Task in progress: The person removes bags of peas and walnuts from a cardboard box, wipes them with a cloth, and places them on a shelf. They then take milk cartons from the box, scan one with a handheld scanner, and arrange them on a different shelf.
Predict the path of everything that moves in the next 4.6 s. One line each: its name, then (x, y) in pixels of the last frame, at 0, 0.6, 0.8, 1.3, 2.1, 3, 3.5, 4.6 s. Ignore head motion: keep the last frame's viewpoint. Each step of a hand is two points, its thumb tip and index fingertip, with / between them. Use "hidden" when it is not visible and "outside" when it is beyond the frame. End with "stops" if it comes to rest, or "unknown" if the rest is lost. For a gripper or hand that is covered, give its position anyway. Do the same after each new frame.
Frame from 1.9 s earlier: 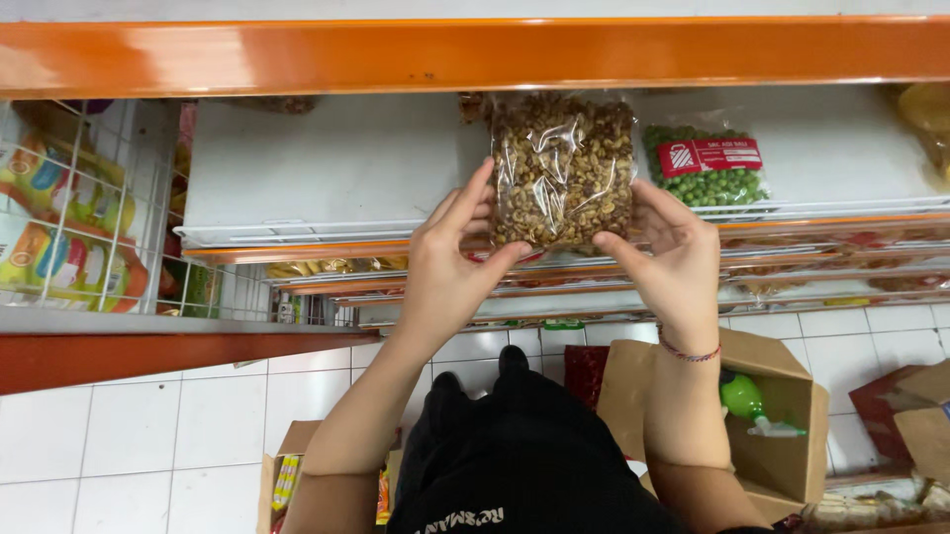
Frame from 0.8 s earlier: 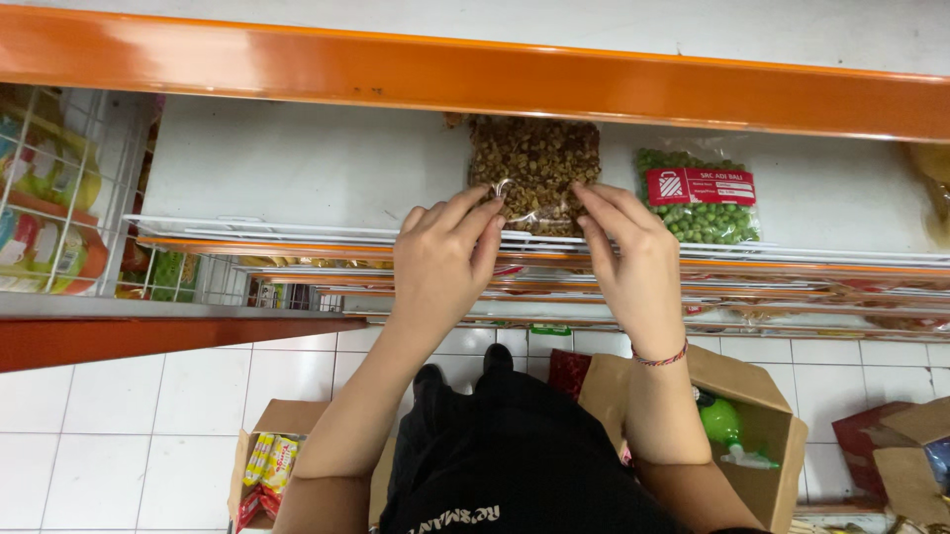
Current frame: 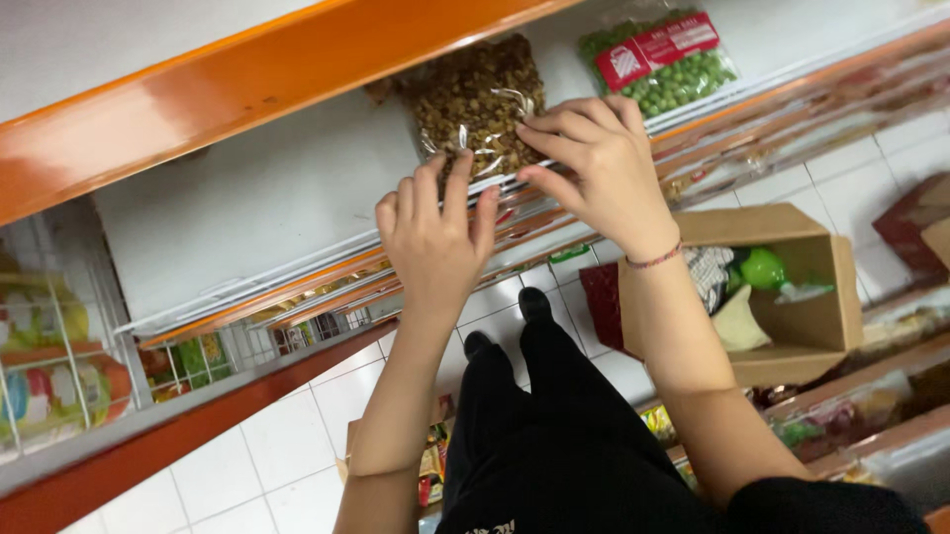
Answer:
clear bag of walnuts: hidden hidden hidden hidden (682, 344) (751, 353) (818, 383) (871, 310)
pale green cloth: (738, 322) (738, 322) (738, 322) (738, 322) (687, 316) (687, 303) (774, 320) (847, 378)
left hand: (496, 184)/(466, 151) (710, 303)/(726, 288) (787, 343)/(799, 336) (731, 359)/(734, 352) (682, 317)/(677, 298) (684, 307)/(679, 296) (785, 363)/(782, 336) (845, 448)/(908, 433)
right hand: (521, 176)/(526, 129) (756, 282)/(767, 264) (832, 345)/(841, 332) (794, 375)/(796, 365) (687, 365)/(695, 349) (774, 375)/(772, 361) (864, 408)/(845, 374) outside/(918, 324)

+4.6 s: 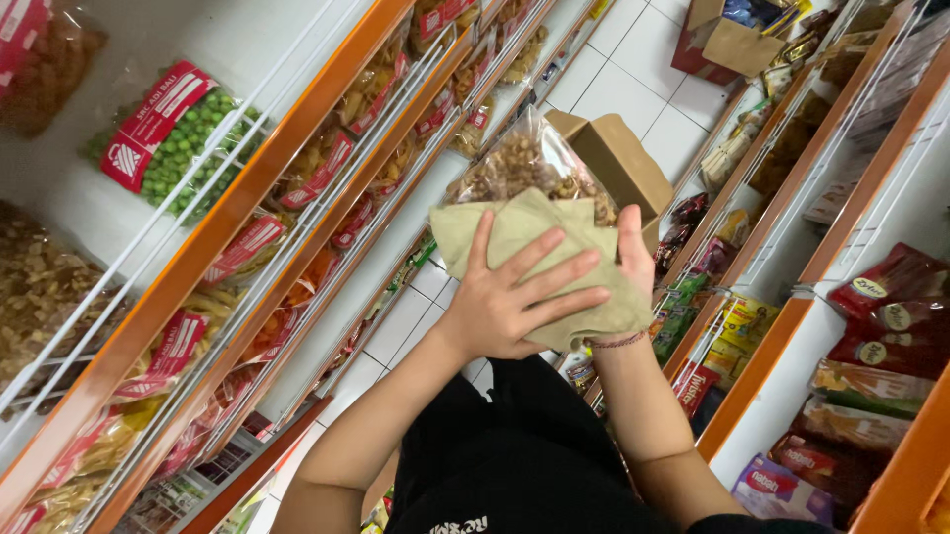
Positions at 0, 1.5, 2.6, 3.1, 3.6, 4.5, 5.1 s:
clear bag of walnuts: (531, 185) (598, 186) (734, 195) (673, 260) (647, 245) (613, 213) (590, 197)
pale green cloth: (542, 267) (534, 162) (568, 244) (569, 221) (583, 215) stops
black and white checkered cloth: (513, 232) (513, 232) (513, 232) (513, 232) (540, 222) (570, 167) (535, 270)
left hand: (575, 334)/(605, 292) (530, 218)/(535, 187) (558, 245)/(547, 237) (548, 251)/(541, 226) (534, 250)/(524, 218) (572, 230)/(566, 192) (498, 243)/(531, 213)
right hand: (640, 202)/(571, 176) (651, 181)/(608, 160) (786, 210)/(777, 177) (707, 267)/(694, 249) (670, 244)/(664, 218) (650, 201)/(605, 182) (672, 187)/(635, 160)

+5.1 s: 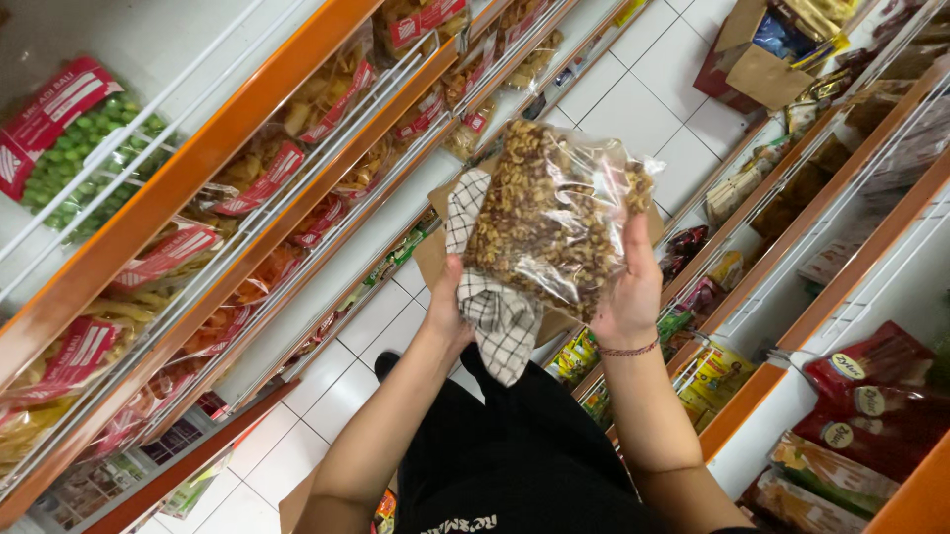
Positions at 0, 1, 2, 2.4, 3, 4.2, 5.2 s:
clear bag of walnuts: (555, 220) (536, 193) (619, 228) (619, 258) (551, 238) (310, 347) outside
black and white checkered cloth: (491, 289) (594, 238) (501, 223) (500, 234) (504, 256) stops
left hand: (452, 258)/(496, 228) (559, 332)/(573, 283) (510, 205)/(504, 187) (520, 257)/(521, 229) (575, 284)/(537, 204) (252, 350)/(255, 334) outside
right hand: (640, 220)/(606, 186) (618, 264)/(574, 234) (685, 253)/(655, 214) (664, 270)/(633, 250) (586, 283)/(554, 235) (372, 350)/(351, 303) (71, 479)/(8, 366)

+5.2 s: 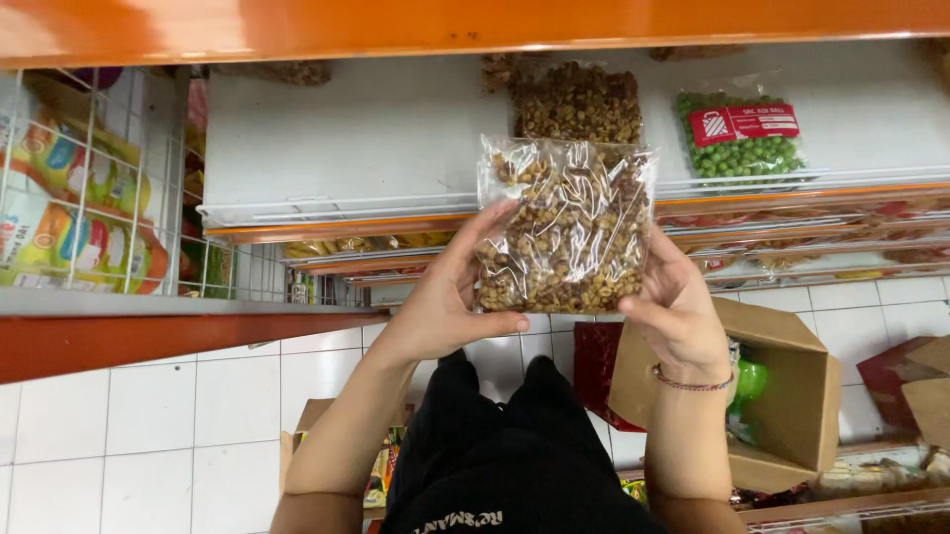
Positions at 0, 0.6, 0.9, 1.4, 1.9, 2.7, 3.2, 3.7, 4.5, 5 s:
clear bag of walnuts: (564, 227) (552, 160) (559, 145) (566, 144) (568, 228) stops
clear bag of walnuts: (881, 435) (881, 435) (881, 435) (881, 435) (881, 435) (881, 435) (718, 470) (699, 453) (822, 480) (800, 441)
left hand: (526, 330)/(508, 207) (525, 235)/(495, 141) (522, 201)/(506, 157) (513, 189)/(509, 178) (559, 220)/(556, 197) (800, 438)/(815, 425) (693, 469)/(709, 468) (679, 455)/(688, 454) (808, 494)/(820, 436) (745, 370)/(769, 384)
right hand: (617, 305)/(629, 214) (600, 223)/(635, 153) (609, 192)/(630, 157) (631, 180)/(633, 167) (664, 202)/(669, 185) (875, 504)/(894, 497) (781, 516)/(788, 512) (743, 505)/(750, 500) (805, 502)/(821, 499) (874, 469)/(873, 484)

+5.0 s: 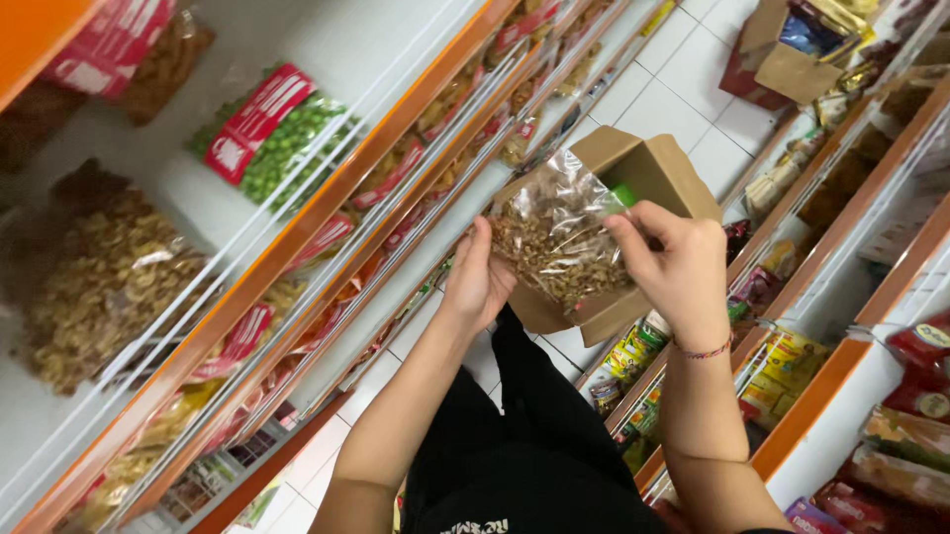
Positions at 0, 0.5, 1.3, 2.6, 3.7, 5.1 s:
clear bag of walnuts: (561, 237) (465, 260) (324, 349) outside outside outside
left hand: (478, 214)/(518, 202) (443, 285)/(423, 251) (257, 414)/(229, 365) outside outside (47, 523)/(31, 499)
right hand: (611, 217)/(625, 227) (544, 202)/(554, 167) (398, 269)/(336, 254) (55, 488)/(43, 444) (12, 481)/outside (85, 467)/(107, 439)

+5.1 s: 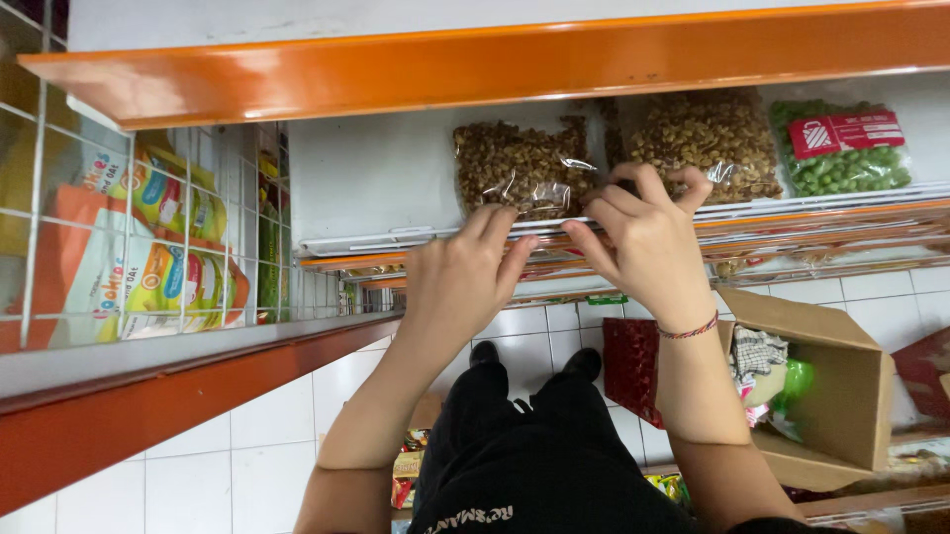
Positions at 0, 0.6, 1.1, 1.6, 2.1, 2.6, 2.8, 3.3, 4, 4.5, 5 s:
pale green cloth: (766, 384) (766, 384) (766, 384) (766, 384) (682, 395) (684, 392) (700, 390) (669, 351) (679, 358) (677, 392) (685, 394)
black and white checkered cloth: (757, 352) (757, 352) (757, 352) (757, 352) (757, 352) (757, 352) (757, 352) (762, 377) (738, 421) (694, 441) (694, 441)
left hand: (535, 241)/(510, 216) (572, 248)/(568, 220) (812, 375)/(835, 368) (857, 462)/(865, 460) (676, 411)/(677, 374) (679, 396)/(679, 363) (696, 385)/(704, 373) (672, 346)/(669, 334) (680, 356)/(681, 345) (689, 387)/(718, 376) (690, 387)/(699, 369)
right hand: (566, 227)/(595, 222) (588, 231)/(599, 200) (825, 359)/(850, 344) (871, 494)/(881, 489) (775, 478)/(780, 471) (750, 464)/(753, 458) (742, 452)/(744, 445) (649, 368)/(673, 364) (674, 439)/(693, 412) (672, 387)/(670, 395) (675, 391)/(673, 388)

